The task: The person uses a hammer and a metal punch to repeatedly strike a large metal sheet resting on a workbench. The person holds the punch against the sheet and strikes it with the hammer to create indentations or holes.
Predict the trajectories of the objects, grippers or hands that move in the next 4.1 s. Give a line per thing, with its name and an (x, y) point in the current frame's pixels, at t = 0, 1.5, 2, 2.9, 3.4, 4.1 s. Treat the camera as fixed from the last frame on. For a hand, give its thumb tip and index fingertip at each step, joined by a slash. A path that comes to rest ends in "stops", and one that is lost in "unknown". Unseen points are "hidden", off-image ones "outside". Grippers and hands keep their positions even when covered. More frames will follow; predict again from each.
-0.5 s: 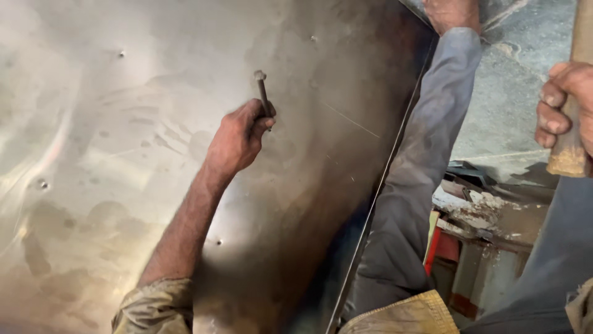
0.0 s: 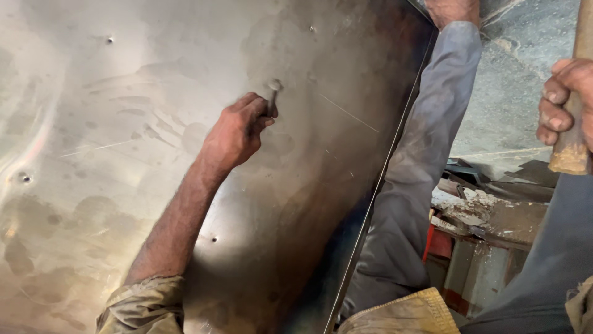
metal punch: (272, 100) (272, 92) (274, 91) (279, 92) (286, 98) (291, 101)
wooden-handled hammer: (582, 63) (574, 68) (575, 70) (575, 72) (476, 137) (410, 145)
right hand: (565, 70)/(557, 69) (562, 88)/(560, 67) (574, 83)/(565, 96) (566, 91)/(552, 87) (456, 216)/(455, 202) (412, 233)/(418, 207)

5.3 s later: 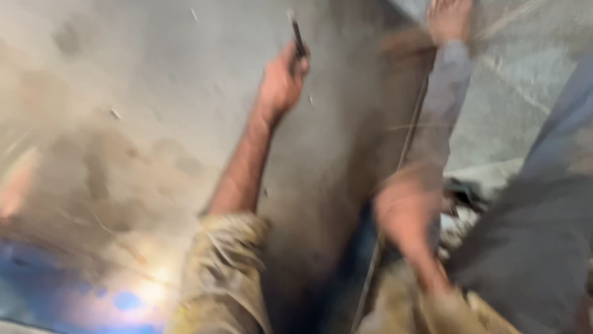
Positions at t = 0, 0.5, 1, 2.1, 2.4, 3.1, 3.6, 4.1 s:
metal punch: (297, 39) (289, 63) (235, 137) (220, 161) (250, 175) (257, 165) (260, 167) (262, 168)
wooden-handled hammer: (406, 125) (358, 191) (554, 128) (507, 99) (592, 136) hidden hidden hidden
left hand: (306, 63)/(308, 53) (297, 68)/(298, 60) (256, 160)/(252, 153) (245, 187)/(235, 169) (266, 218)/(253, 191) (288, 217)/(260, 186) stops
right hand: (399, 199)/(400, 180) (417, 202)/(417, 189) (537, 197)/(537, 177) (520, 164)/(528, 122) (496, 35)/(500, 24) (464, 0)/(445, 11) (461, 3)/(445, 15) (466, 2)/(447, 12)

